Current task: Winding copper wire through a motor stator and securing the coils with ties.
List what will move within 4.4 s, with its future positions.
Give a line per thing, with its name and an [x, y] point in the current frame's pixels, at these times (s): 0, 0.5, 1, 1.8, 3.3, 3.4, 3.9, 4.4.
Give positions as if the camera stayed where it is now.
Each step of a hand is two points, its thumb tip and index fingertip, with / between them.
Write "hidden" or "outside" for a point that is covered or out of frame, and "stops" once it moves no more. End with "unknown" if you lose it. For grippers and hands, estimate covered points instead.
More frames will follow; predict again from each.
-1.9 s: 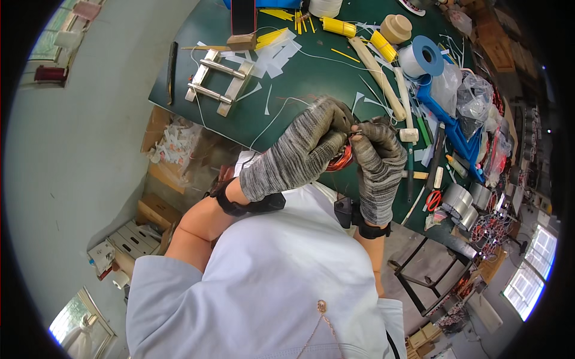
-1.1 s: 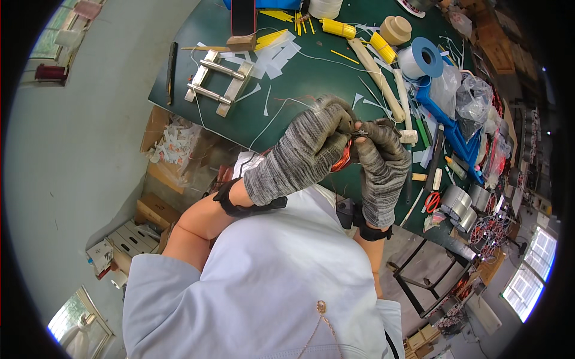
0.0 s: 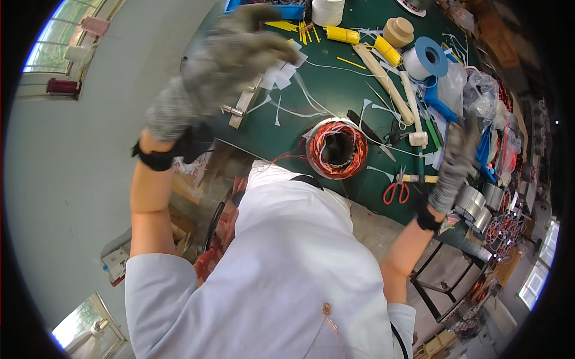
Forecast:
white lacing cord: [310, 99] [265, 96] [330, 126] [301, 108] [310, 94] [311, 93] [309, 94] [314, 95]
left hand: [276, 58]/[286, 58] [102, 79]/[109, 74] [375, 20]/[387, 40] [166, 45]/[174, 39] [339, 139]/[341, 136] [340, 136]/[340, 135] [344, 135]/[344, 130] [344, 139]/[352, 126]
right hand: [445, 132]/[473, 112] [449, 144]/[449, 145] [345, 94]/[343, 45] [455, 127]/[451, 126] [354, 145]/[351, 139] [354, 138]/[351, 134] [360, 135]/[357, 130] [365, 140]/[358, 138]

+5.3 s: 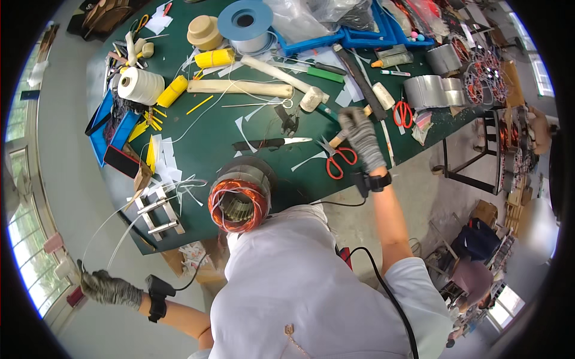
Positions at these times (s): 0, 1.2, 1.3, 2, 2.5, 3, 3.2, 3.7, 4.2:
white lacing cord: [157, 193] [187, 189] [188, 189] [175, 212] [153, 264] [189, 201] [191, 190] [196, 173] [200, 171]
long black stick: [361, 83] [323, 100] [315, 105] [323, 88] [323, 88] [323, 88] [323, 88] [311, 94] [317, 96]
wooden-handled mallet: [367, 110] [367, 110] [367, 110] [367, 110] [367, 110] [367, 110] [367, 110] [367, 110] [350, 100]
pale wooden stick: [241, 88] [241, 88] [241, 88] [241, 88] [241, 88] [241, 88] [234, 92] [232, 101] [232, 101]
left hand: [89, 269]/[85, 262] [134, 213]/[137, 210] [140, 210]/[141, 208] [125, 255]/[127, 251] outside [165, 233]/[160, 228] [213, 203]/[210, 200] [204, 194]/[201, 189] [201, 195]/[198, 191]
right hand: [340, 118]/[342, 114] [333, 136]/[342, 113] [324, 155]/[326, 129] [326, 175]/[323, 167] [336, 151]/[336, 146] [293, 101]/[292, 89] [273, 112]/[274, 95] [327, 116]/[330, 96] [343, 119]/[343, 110]

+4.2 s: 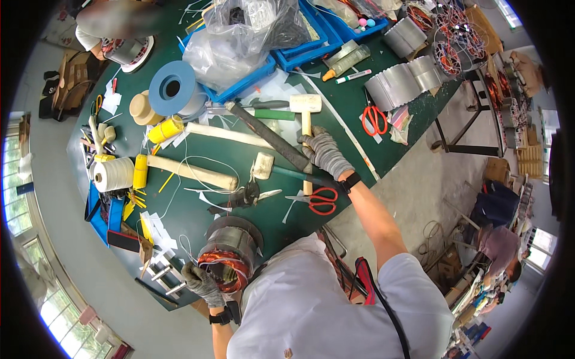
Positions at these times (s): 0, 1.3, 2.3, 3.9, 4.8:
white lacing cord: [186, 246] [183, 249] [183, 267] [180, 270] [172, 326]
long black stick: [270, 137] [295, 102] [262, 150] stops
left hand: [193, 268]/[190, 263] [196, 268]/[193, 264] [205, 259]/[200, 257] [213, 259]/[206, 257] [177, 342]/[174, 332]
right hand: [307, 148]/[305, 138] [331, 126]/[324, 104] [242, 178]/[231, 170] [158, 196]/[158, 195] [149, 230]/[148, 227]

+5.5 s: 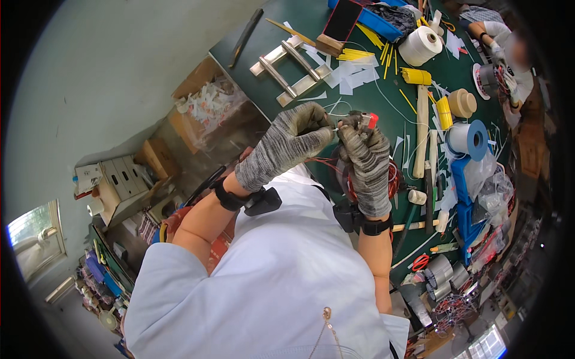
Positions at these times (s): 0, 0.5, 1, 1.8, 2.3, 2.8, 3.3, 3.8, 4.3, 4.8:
white lacing cord: [336, 109] [334, 107] [326, 110] [304, 110] [310, 103] [308, 102] [307, 103] [307, 102] [307, 104] [308, 115]
red lighter: [369, 120] [339, 131] [319, 141] [278, 163] [292, 158] [293, 158] [292, 159] [291, 158] [293, 160] [306, 169]
left hand: [328, 134]/[330, 128] [317, 129]/[319, 121] [296, 133]/[297, 128] [268, 159]/[268, 157] [286, 153]/[286, 150] [287, 154]/[287, 151] [287, 154]/[287, 152] [287, 155]/[288, 152] [286, 157]/[286, 153] [285, 161]/[287, 158]
right hand: [348, 128]/[341, 126] [346, 118]/[331, 144] [326, 122]/[311, 156] [282, 155]/[272, 168] [295, 151]/[286, 162] [296, 153]/[288, 164] [295, 153]/[286, 163] [295, 154]/[287, 164] [298, 157]/[287, 165] [302, 176]/[307, 169]

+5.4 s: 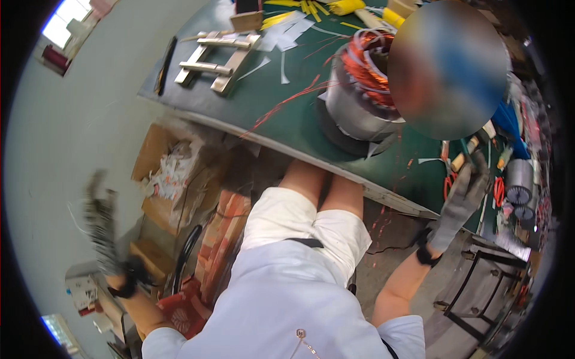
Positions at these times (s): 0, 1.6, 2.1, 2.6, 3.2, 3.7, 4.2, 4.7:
white lacing cord: [77, 223] [390, 260] [379, 194] [377, 152] [377, 162] [390, 143] [405, 173] [403, 148]
motor stator with copper coils: [364, 88] [364, 88] [364, 88] [364, 88] [384, 89] [402, 97] [390, 89] [380, 89]
left hand: [109, 196]/[101, 178] [362, 112]/[384, 95] [300, 65]/[304, 64] [342, 45]/[359, 24] [376, 97]/[383, 67] [392, 89]/[406, 50] [373, 97]/[397, 73] [352, 212]/[372, 206]
right hand: [468, 171]/[478, 158] [456, 292]/[469, 287] [393, 170]/[391, 158] [453, 169]/[455, 152] [403, 182]/[411, 172] [438, 119]/[446, 103] [439, 293]/[440, 286] [450, 214]/[460, 205]

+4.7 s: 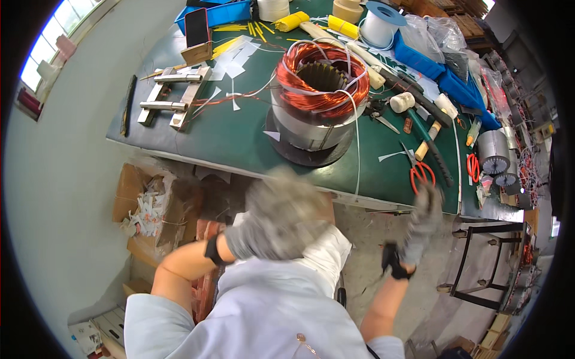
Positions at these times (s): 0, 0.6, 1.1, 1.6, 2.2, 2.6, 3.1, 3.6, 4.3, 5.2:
white lacing cord: [357, 148] [380, 149] [375, 180] [321, 151] [298, 129] [322, 120] [319, 144] [319, 144] [330, 133] [337, 152]
motor stator with copper coils: [316, 97] [316, 97] [316, 97] [319, 96] [316, 94] [314, 94] [300, 91] [305, 94] [313, 94] [313, 95]
left hand: [304, 221]/[320, 212] [273, 166]/[281, 151] [288, 149]/[294, 135] [302, 122]/[312, 97] [304, 101]/[309, 74] [286, 90]/[288, 73] [262, 53]/[271, 55] [270, 59]/[275, 58] [282, 73]/[293, 64] [301, 138]/[303, 119]
right hand: [420, 200]/[428, 188] [401, 200]/[402, 208] [393, 259]/[394, 264] [345, 145]/[360, 128] [331, 154]/[329, 145] [352, 154]/[353, 138] [360, 105]/[362, 95] [356, 109]/[361, 100] [342, 161]/[340, 155] [355, 203]/[333, 201]

